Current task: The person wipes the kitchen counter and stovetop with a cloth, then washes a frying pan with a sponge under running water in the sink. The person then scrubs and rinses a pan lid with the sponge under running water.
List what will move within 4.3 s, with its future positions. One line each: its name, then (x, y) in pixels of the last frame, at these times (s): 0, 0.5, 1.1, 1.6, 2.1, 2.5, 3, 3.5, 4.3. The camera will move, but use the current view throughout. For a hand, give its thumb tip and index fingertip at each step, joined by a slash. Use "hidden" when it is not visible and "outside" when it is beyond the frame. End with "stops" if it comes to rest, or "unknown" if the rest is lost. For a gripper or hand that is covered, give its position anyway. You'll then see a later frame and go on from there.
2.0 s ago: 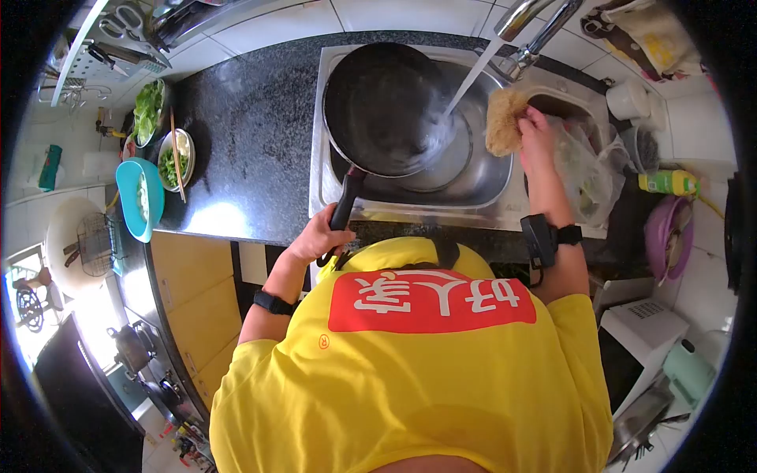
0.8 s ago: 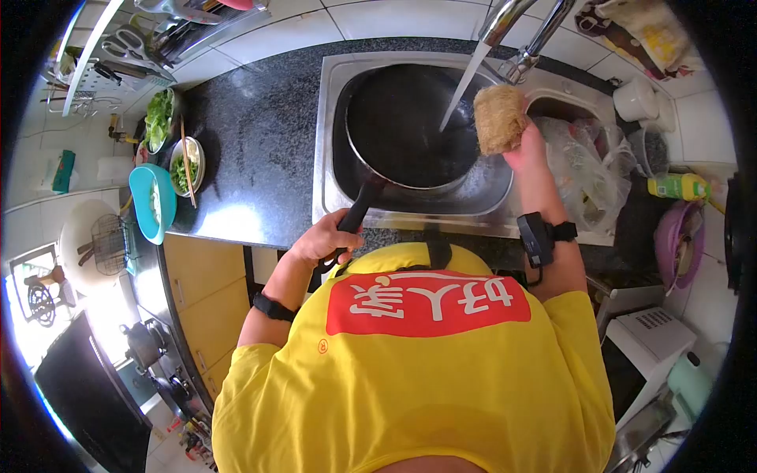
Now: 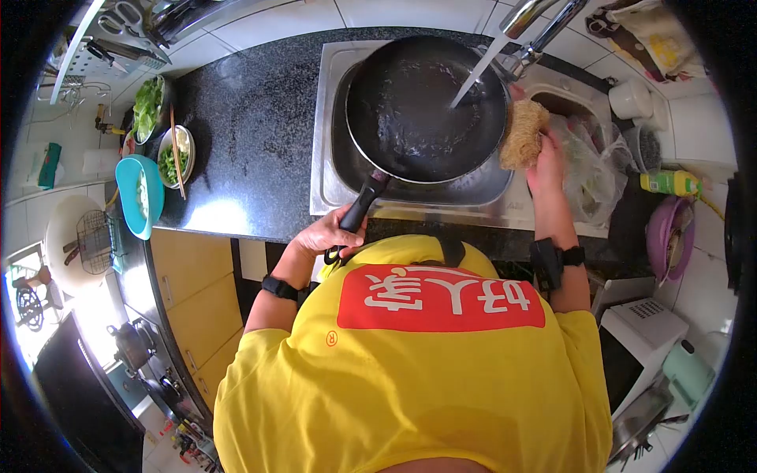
black frying pan: (426, 110) (411, 118) (427, 118) (407, 107) (400, 102) (385, 90) (403, 109) (428, 130) (418, 114)
tan loofah sponge: (523, 135) (514, 138) (523, 138) (513, 140) (506, 139) (495, 143) (466, 173) stops
left hand: (362, 245)/(363, 226) (355, 237)/(352, 223) (358, 251)/(359, 234) (357, 234)/(349, 221) (333, 227)/(326, 210) (342, 231)/(332, 215) (362, 233)/(357, 220) (368, 241)/(368, 226) (366, 234)/(364, 220)
right hand: (540, 132)/(536, 120) (530, 134)/(527, 124) (540, 136)/(539, 126) (529, 136)/(527, 126) (521, 134)/(519, 125) (506, 137)/(506, 129) (491, 87)/(484, 85) (445, 67)/(440, 75) (470, 127)/(469, 124)

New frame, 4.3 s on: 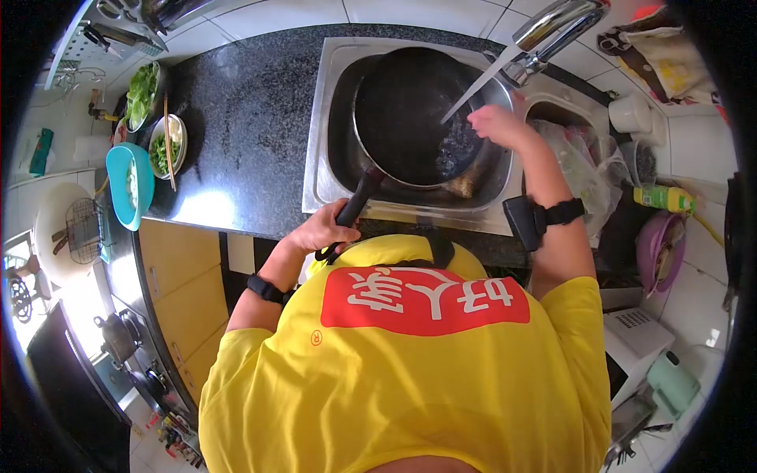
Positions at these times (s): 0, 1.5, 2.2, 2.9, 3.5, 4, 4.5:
black frying pan: (419, 117) (427, 103) (413, 103) (374, 95) (353, 86) (319, 78) (256, 83)
tan loofah sponge: (462, 183) (462, 183) (462, 183) (462, 183) (462, 183) (462, 183) (455, 156)
left hand: (360, 236)/(358, 221) (353, 251)/(354, 230) (355, 237)/(349, 221) (315, 235)/(306, 218) (303, 240)/(291, 219) (295, 229)/(286, 212) (265, 190)/(262, 183)
right hand: (469, 132)/(468, 129) (544, 142)/(536, 133) (534, 150)/(527, 141) (513, 144)/(504, 139) (487, 73)/(482, 72) (466, 118)/(465, 108) (438, 176)/(462, 143)

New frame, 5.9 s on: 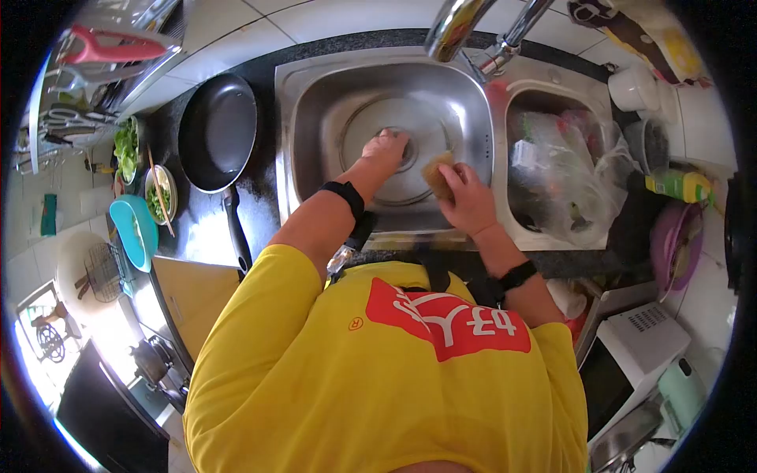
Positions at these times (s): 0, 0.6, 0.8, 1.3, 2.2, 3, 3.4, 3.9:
tan loofah sponge: (440, 176) (471, 163) (456, 163) (440, 170) (439, 165) (407, 172) (396, 174) (391, 147)
glass pan lid: (395, 151) (395, 146) (392, 139) (384, 145) (393, 150) (410, 136) stops
left hand: (402, 157)/(399, 137) (375, 145)/(365, 130) (372, 140)/(373, 140) (373, 141)/(381, 139) (352, 167)/(359, 170) (393, 142)/(396, 140) (388, 134)/(401, 141) (372, 128)/(392, 134)
right hand: (446, 197)/(444, 166) (468, 181)/(489, 156) (456, 169)/(476, 147) (449, 166)/(440, 161) (449, 168)/(451, 142) (399, 199)/(410, 145) (381, 169)/(400, 147) (389, 156)/(404, 148)

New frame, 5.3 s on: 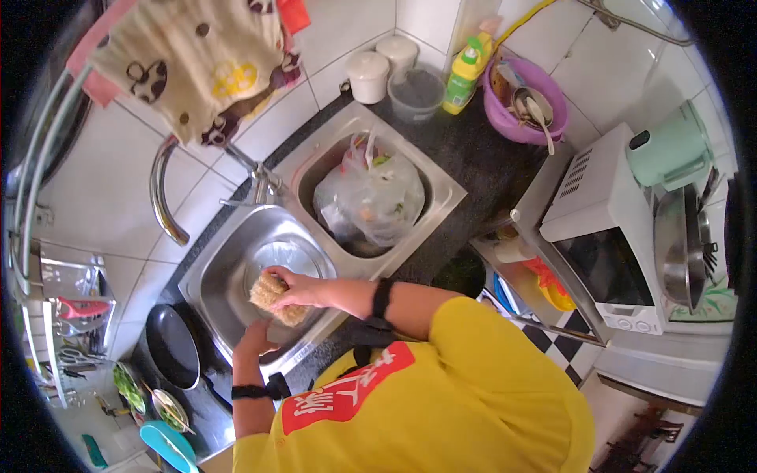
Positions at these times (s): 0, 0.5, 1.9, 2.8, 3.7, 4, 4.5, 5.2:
tan loofah sponge: (277, 297) (504, 91) (487, 89) (284, 283) (253, 270) (248, 266) (288, 250) (249, 268)
glass pan lid: (287, 270) hidden hidden (296, 281) (286, 284) (289, 287) (285, 282) (292, 281)
left hand: (273, 343)/(271, 320) (465, 117)/(474, 93) (392, 71)/(397, 56) (280, 332)/(276, 322) (266, 321)/(263, 319) (267, 323)/(265, 320) (267, 320)/(263, 319) (267, 316)/(266, 316)
right hand: (275, 308)/(264, 271) (517, 85)/(511, 77) (503, 85)/(482, 75) (279, 288)/(284, 262) (256, 283)/(253, 279) (254, 271)/(252, 270) (288, 255)/(284, 250) (248, 283)/(250, 278)

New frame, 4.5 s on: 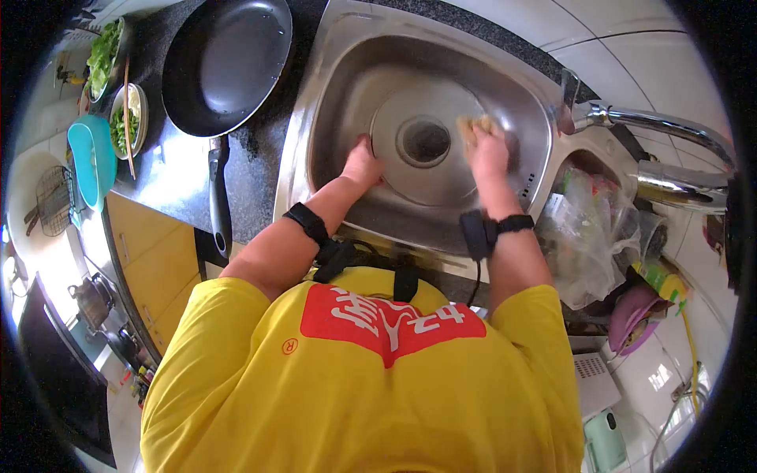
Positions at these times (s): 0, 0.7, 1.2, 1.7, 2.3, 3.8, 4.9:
tan loofah sponge: (475, 132) (435, 95) (474, 169) (437, 191) (451, 136) (461, 107) (441, 96)
right hand: (471, 135)/(472, 126) (413, 105)/(415, 98) (473, 174)/(475, 169) (442, 190)/(443, 180) (456, 149)/(446, 128) (452, 113)/(451, 101) (436, 97)/(438, 85)

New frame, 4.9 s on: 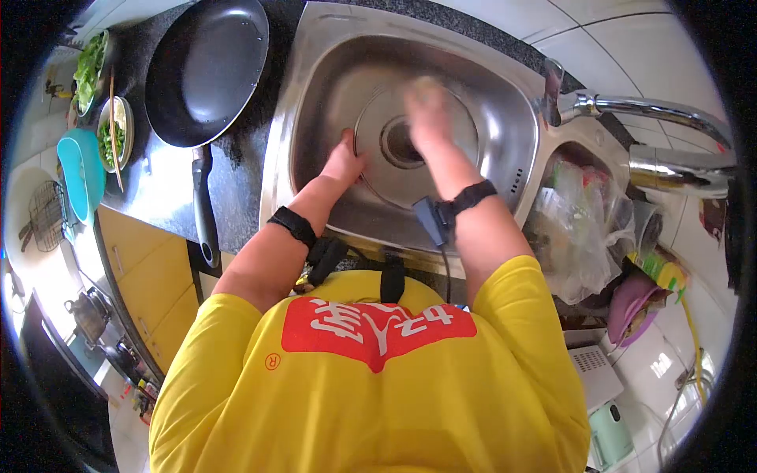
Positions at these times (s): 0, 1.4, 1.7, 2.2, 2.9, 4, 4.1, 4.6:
tan loofah sponge: (423, 95) (432, 100) (398, 183) (440, 150) (453, 146) (468, 134) (479, 135) (486, 147)
glass pan lid: (415, 147) (413, 141) (410, 141) (409, 137) (418, 195) (417, 187) stops
left hand: (370, 154)/(357, 137) (362, 152)/(355, 145) (353, 149)/(347, 140) (361, 141)/(349, 134) (393, 165)/(391, 153) (369, 168)/(370, 155) (374, 163)/(373, 151) (390, 154)/(383, 143)
right hand: (419, 95)/(421, 83) (421, 105)/(432, 99) (410, 188)/(406, 180) (440, 164)/(434, 145) (456, 179)/(452, 151) (465, 153)/(467, 133) (472, 153)/(479, 134) (477, 153)/(484, 138)

